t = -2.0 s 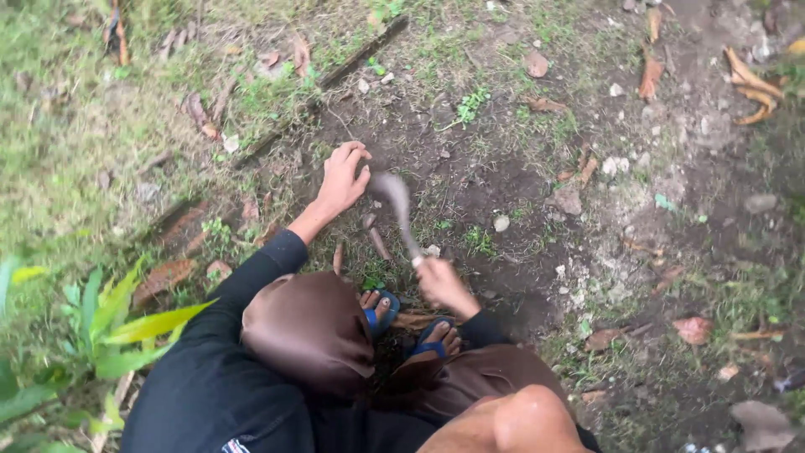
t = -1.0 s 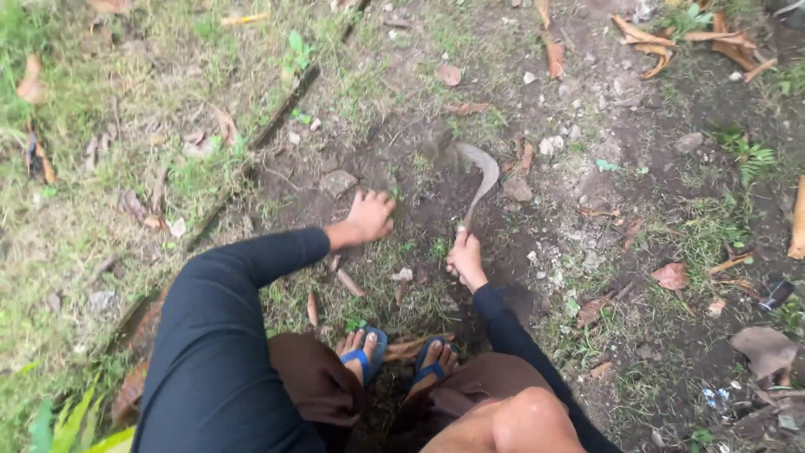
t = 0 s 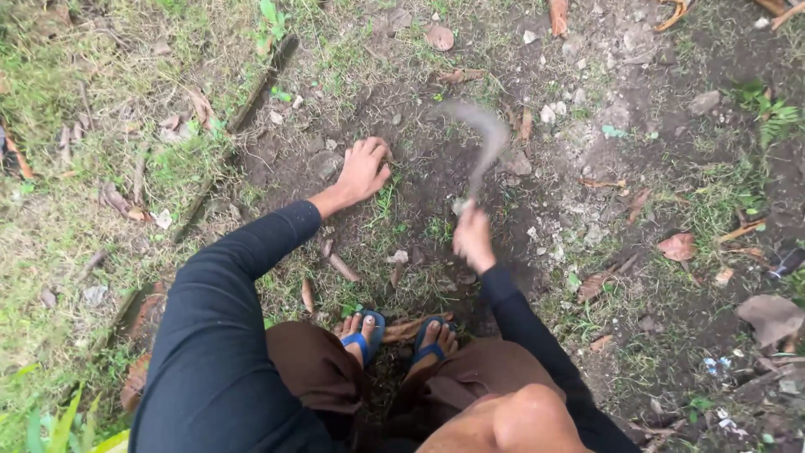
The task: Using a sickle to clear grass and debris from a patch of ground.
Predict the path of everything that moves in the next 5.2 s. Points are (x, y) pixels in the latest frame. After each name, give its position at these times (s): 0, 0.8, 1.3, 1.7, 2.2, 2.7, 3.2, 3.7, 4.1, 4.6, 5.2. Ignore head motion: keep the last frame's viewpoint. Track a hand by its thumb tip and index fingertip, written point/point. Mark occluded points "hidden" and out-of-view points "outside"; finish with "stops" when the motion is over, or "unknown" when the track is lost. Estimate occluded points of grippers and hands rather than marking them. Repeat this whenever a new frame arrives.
curved sickle: (485, 159) (448, 214) (473, 219) (538, 154) (602, 186) (523, 214) (669, 205) (465, 201) (517, 175) (519, 171) (482, 170)
flat angular stone: (517, 162) (517, 162) (517, 162) (517, 162) (517, 162) (493, 155) (610, 168) (632, 186) stops
left hand: (386, 173)/(388, 159) (391, 172)/(393, 154) (406, 174)/(411, 154) (419, 171)/(429, 153) (460, 172)/(475, 153) (483, 178)/(495, 148) (566, 166)/(578, 149) (459, 104)/(464, 92) (448, 116)/(456, 107) (448, 117)/(458, 104) (440, 115)/(448, 101)
right hand: (464, 209)/(457, 223) (451, 266)/(450, 277) (466, 263)/(463, 278) (506, 201)/(499, 212) (559, 222)/(543, 238) (493, 249)/(483, 263) (595, 234)/(580, 242) (450, 240)/(444, 255) (489, 205)/(478, 217) (488, 213)/(479, 221) (463, 205)/(453, 225)

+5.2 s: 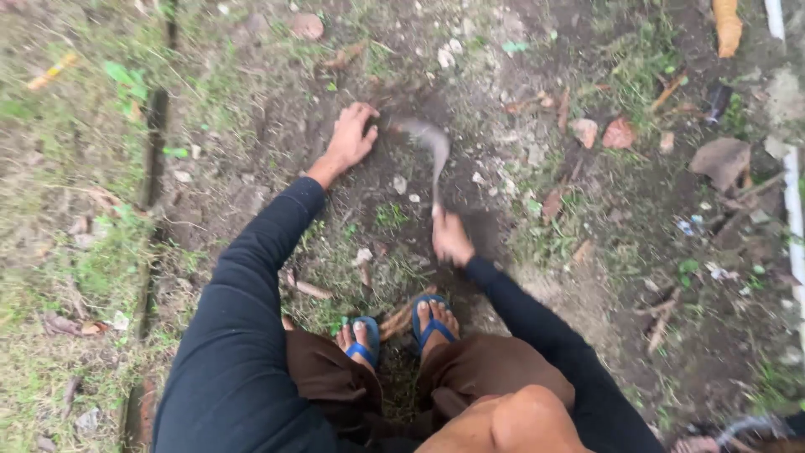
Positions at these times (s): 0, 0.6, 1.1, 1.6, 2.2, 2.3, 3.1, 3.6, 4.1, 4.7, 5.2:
curved sickle: (439, 166) (446, 202) (456, 211) (452, 205) (477, 222) (480, 229) (527, 167) (534, 173) (590, 231) (549, 267) (727, 186)
long reddish-brown dry leaf: (552, 203) (552, 203) (552, 203) (552, 203) (552, 203) (552, 203) (552, 203) (552, 203) (552, 203) (523, 174) (516, 214)
small round pale pebble: (400, 184) (400, 184) (400, 184) (400, 184) (422, 179) (376, 217) hidden hidden hidden hidden hidden
left hand: (374, 132)/(376, 115) (371, 134)/(372, 123) (385, 153)/(388, 138) (382, 172)/(383, 159) (401, 151)/(397, 147) (412, 159)/(410, 151) (417, 153)/(421, 138) (414, 149)/(417, 135) (467, 166)/(475, 151) (512, 189)/(523, 174) (418, 145)/(410, 153)
right hand: (436, 208)/(435, 230) (445, 248)/(448, 264) (458, 258)/(457, 271) (463, 250)/(465, 265) (478, 265)/(479, 283) (484, 276)/(486, 294) (500, 209)/(493, 222) (509, 217)/(500, 236) (552, 278)/(545, 291) (524, 313)/(519, 322) (642, 208)/(614, 213)

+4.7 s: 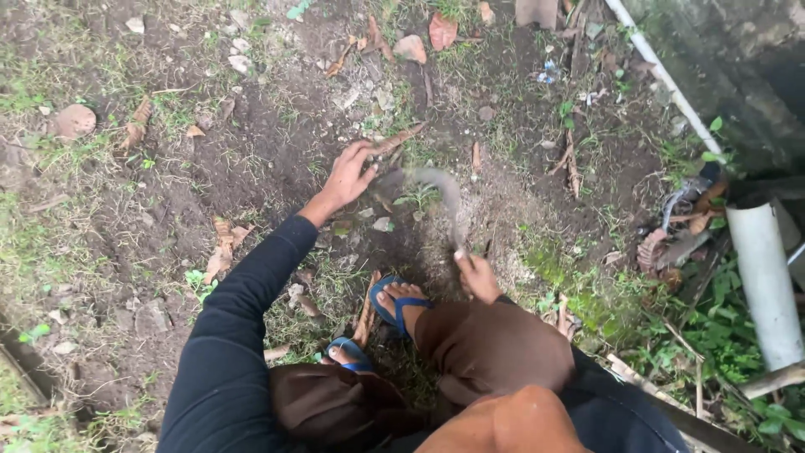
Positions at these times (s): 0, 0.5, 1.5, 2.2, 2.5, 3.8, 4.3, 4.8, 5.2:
curved sickle: (453, 208) (518, 63) (271, 182) (295, 134) (262, 222) (231, 233) (250, 258) (253, 246) (254, 217)
long reddish-brown dry leaf: (395, 140) (314, 378) stops
left hand: (374, 168)/(375, 150) (268, 186)/(268, 196) (194, 279)/(183, 266) (189, 298)/(180, 287) (176, 304)/(164, 292) (143, 326)/(129, 319) (117, 331)/(124, 321) (118, 336)/(101, 330) (122, 379)/(110, 370)
right hand: (458, 257)/(459, 267) (475, 119)/(460, 136) (307, 206)/(317, 221) (312, 184)/(311, 201) (295, 249)/(305, 267) (273, 277)/(274, 278) (289, 277)/(301, 288) (292, 278)/(301, 292) (283, 262)/(290, 272)

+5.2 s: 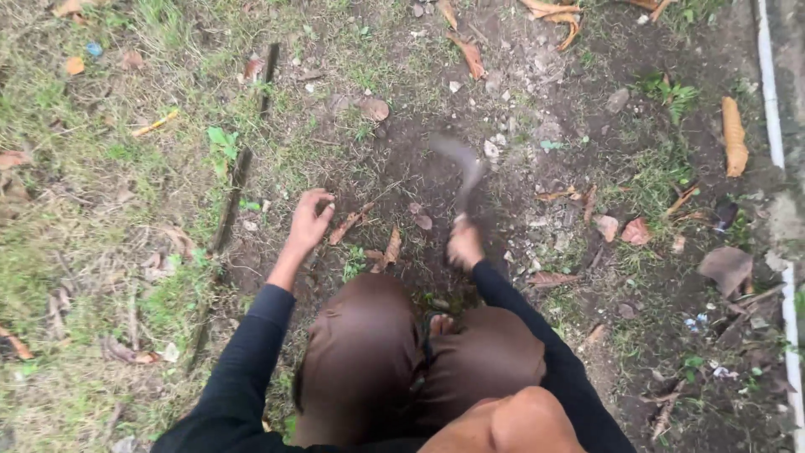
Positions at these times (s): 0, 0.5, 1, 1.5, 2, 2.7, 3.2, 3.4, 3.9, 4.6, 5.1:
curved sickle: (469, 182) (486, 149) (511, 121) (525, 76) (485, 73) (544, 96) (420, 123) (417, 131) (410, 119) (359, 232) (377, 224)
round pinkish-brown dry leaf: (375, 109) (375, 109) (375, 109) (472, 6) (496, 149) stops
left hand: (331, 207)/(330, 196) (328, 203)/(326, 194) (318, 216)/(312, 201) (312, 220)/(307, 206) (312, 225)/(306, 209) (313, 226)/(309, 212) (308, 231)/(302, 217) (306, 232)/(301, 221) (301, 235)/(294, 223) stops
right hand: (458, 226)/(453, 237) (459, 184)/(445, 202) (469, 165)/(456, 178) (473, 137)/(472, 139) (456, 130)/(453, 145) (496, 137)/(480, 149) (426, 181)/(424, 190) (410, 178)/(406, 188) (401, 176)/(398, 190) (390, 268)/(396, 279) (406, 257)/(410, 270)

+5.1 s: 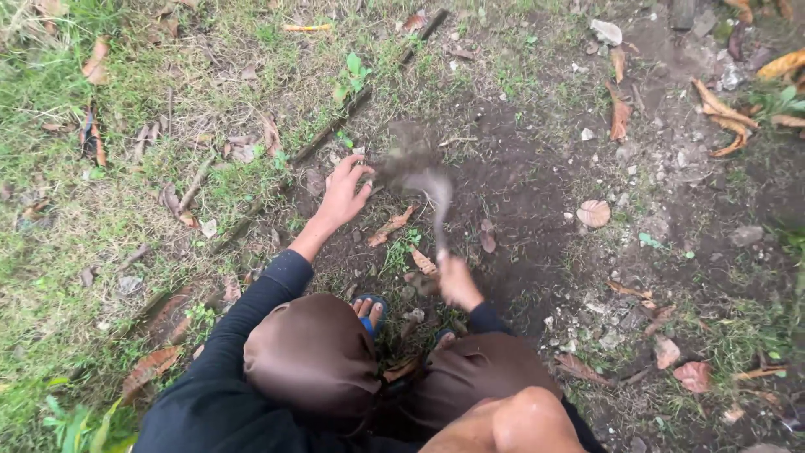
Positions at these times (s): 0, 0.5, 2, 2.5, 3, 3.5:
curved sickle: (440, 211) (469, 169) (507, 200) (507, 200) hidden hidden
left hand: (369, 188)/(370, 172) (372, 186)/(373, 173) (410, 150)/(425, 131) (458, 148)/(463, 146) (461, 156)/(474, 142) (521, 175)/(544, 152)
right hand: (443, 255)/(439, 268) (455, 221)/(450, 233) (543, 243)/(538, 242) (494, 137)/(494, 145) (517, 112)/(524, 93) (516, 138)/(497, 147)

